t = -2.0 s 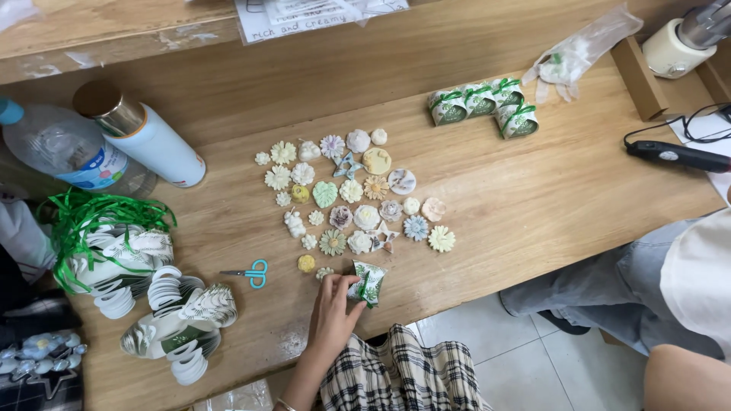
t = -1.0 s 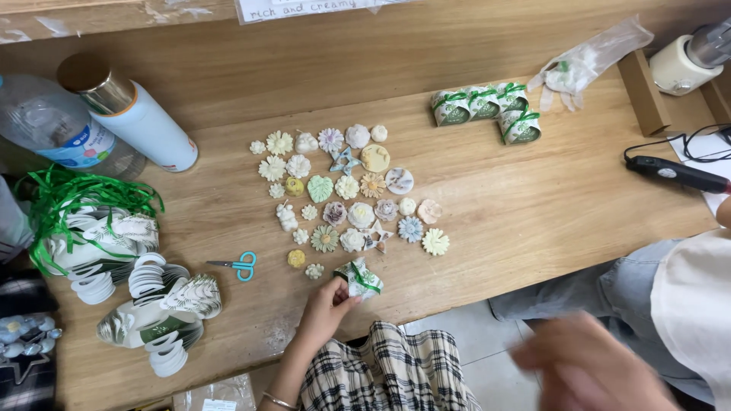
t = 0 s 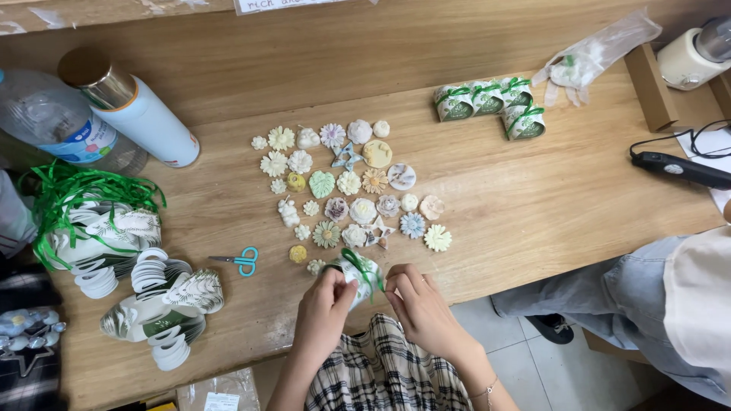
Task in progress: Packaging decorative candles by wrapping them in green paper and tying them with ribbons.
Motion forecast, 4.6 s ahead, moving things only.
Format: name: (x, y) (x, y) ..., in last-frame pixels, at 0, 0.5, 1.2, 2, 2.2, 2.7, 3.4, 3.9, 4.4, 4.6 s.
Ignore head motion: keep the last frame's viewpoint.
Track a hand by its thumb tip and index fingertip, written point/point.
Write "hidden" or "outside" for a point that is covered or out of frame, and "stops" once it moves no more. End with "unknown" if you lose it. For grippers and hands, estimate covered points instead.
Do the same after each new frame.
green and white leaf-print paper gift box: (356, 279) (356, 283) (375, 298) (378, 325) (386, 335) (375, 325) (360, 341) (356, 329) (362, 317) (361, 326)
green satin ribbon: (362, 268) (372, 276) (374, 273) (386, 293) (391, 301) (386, 297) (355, 309) (356, 289) (357, 283) (359, 292)
left hand: (355, 283)/(345, 290) (365, 295)/(353, 300) (367, 291)/(363, 300) (363, 313)/(357, 321) (370, 328)/(362, 330) (354, 321)/(346, 320) (337, 301)/(338, 311) (337, 285)/(359, 286) (338, 283)/(350, 287) (340, 287)/(350, 291)
right hand: (389, 296)/(390, 289) (400, 283)/(398, 273) (382, 288)/(383, 277) (404, 288)/(404, 281) (397, 284)/(394, 286) (402, 264)/(388, 245) (375, 314)/(369, 308) (392, 276)/(385, 270) (376, 303)/(377, 297) (394, 293)/(387, 289)

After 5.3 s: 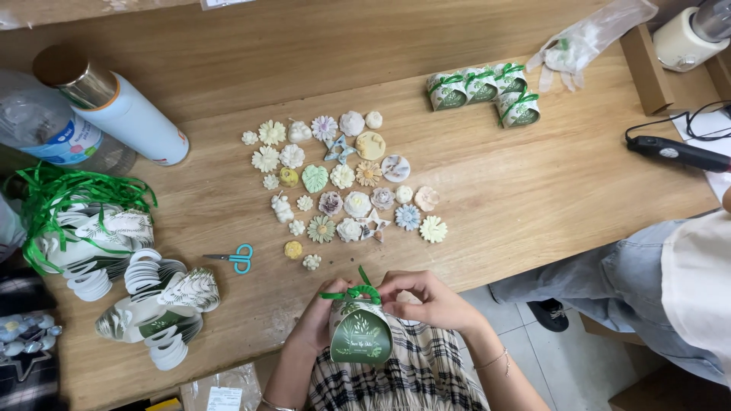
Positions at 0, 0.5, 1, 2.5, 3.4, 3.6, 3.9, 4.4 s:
green satin ribbon: (361, 291) (363, 292) (360, 291) (365, 306) (358, 301) (358, 309) (363, 310) (376, 304)
left hand: (349, 283)/(354, 295) (355, 281)/(366, 293) (345, 279)/(367, 287) (356, 292)/(363, 301) (348, 289)/(354, 292) (354, 293)/(357, 301) (360, 298)/(369, 305) (356, 295)/(359, 298)
right hand: (388, 309)/(376, 302) (375, 299)/(383, 300) (383, 301)/(376, 301) (385, 323)/(396, 317) (369, 311)/(369, 303) (370, 316)/(375, 305) (369, 322)/(357, 301) (379, 276)/(372, 291)

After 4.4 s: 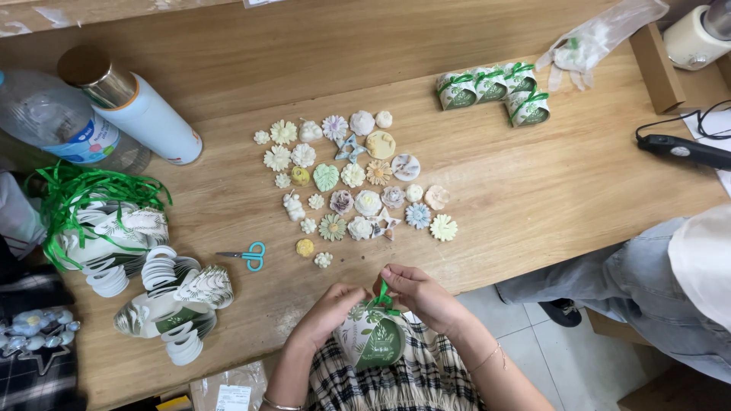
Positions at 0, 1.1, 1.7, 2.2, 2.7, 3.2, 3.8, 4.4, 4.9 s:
green and white leaf-print paper gift box: (372, 337) (366, 341) (365, 340) (343, 345) (306, 337) (278, 337) (281, 350) (269, 355) (243, 368)
green satin ribbon: (382, 299) (372, 300) (374, 303) (355, 316) (295, 316) (261, 316) (283, 308) (257, 314) (205, 194)
left hand: (362, 291)/(364, 294) (357, 290)/(358, 294) (355, 290)/(363, 297) (343, 296)/(350, 298) (295, 288)/(308, 293) (266, 292)/(282, 297) (268, 301)/(277, 306) (249, 309)/(261, 306) unknown
right hand: (385, 271)/(378, 286) (378, 307)/(377, 299) (380, 306)/(372, 292) (361, 302)/(365, 304) (301, 281)/(323, 303) (276, 301)/(268, 291) (285, 287)/(281, 274) (280, 279)/(285, 282) (162, 159)/(167, 160)

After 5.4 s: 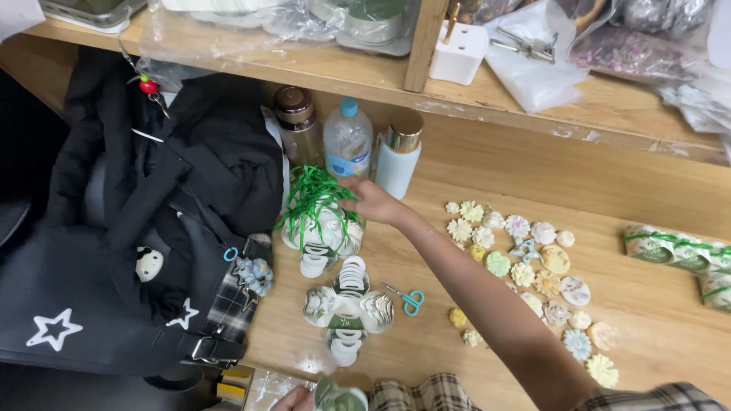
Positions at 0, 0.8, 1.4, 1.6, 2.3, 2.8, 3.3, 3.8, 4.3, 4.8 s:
green and white leaf-print paper gift box: (340, 398) (492, 390) outside outside (528, 362) (524, 377) (505, 389) (514, 398) (525, 384) (550, 397)
left hand: (317, 382)/(324, 381) (483, 375)/(464, 376) (484, 400)/(481, 394) (495, 405)/(490, 398) (490, 353)/(487, 349) (509, 375)/(499, 362) (512, 383)/(497, 373) (522, 398)/(505, 380) (489, 370)/(483, 346) (519, 389)/(509, 376)
right hand: (342, 206)/(341, 184) outside/(505, 347) outside/(514, 408) outside/(526, 410) (544, 409)/(570, 358) outside/(565, 362) (530, 392)/(533, 382) (570, 381)/(566, 378) (593, 398)/(576, 391) outside/(599, 408)

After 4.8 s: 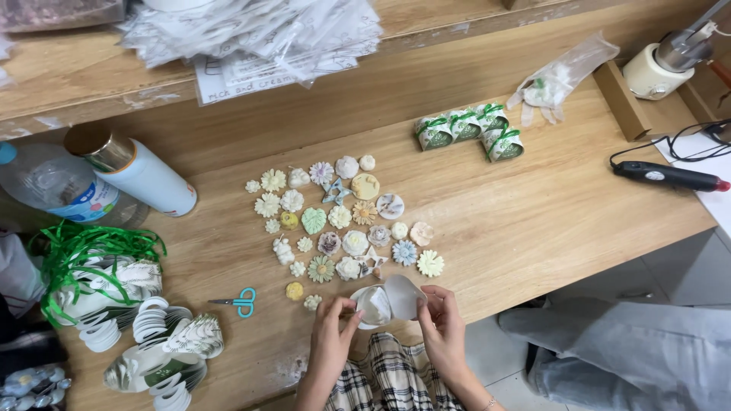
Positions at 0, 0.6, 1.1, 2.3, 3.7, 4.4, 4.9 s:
green and white leaf-print paper gift box: (386, 303) (398, 302) (394, 293) (279, 330) (192, 356) (176, 348) (166, 354)
white candle in translucent wrapper: (372, 307) hidden hidden (314, 321) (250, 329) stops
left hand: (361, 312)/(351, 305) (387, 314)/(376, 311) (382, 326)/(372, 322) (247, 340)/(227, 334) (168, 344)/(161, 327) (170, 351)/(144, 341) (160, 375)/(119, 347)
right hand: (419, 302)/(424, 288) (392, 313)/(391, 291) (404, 291)/(396, 289) (330, 312)/(322, 305) (192, 350)/(180, 324) (195, 365)/(186, 296) (298, 330)/(306, 300)

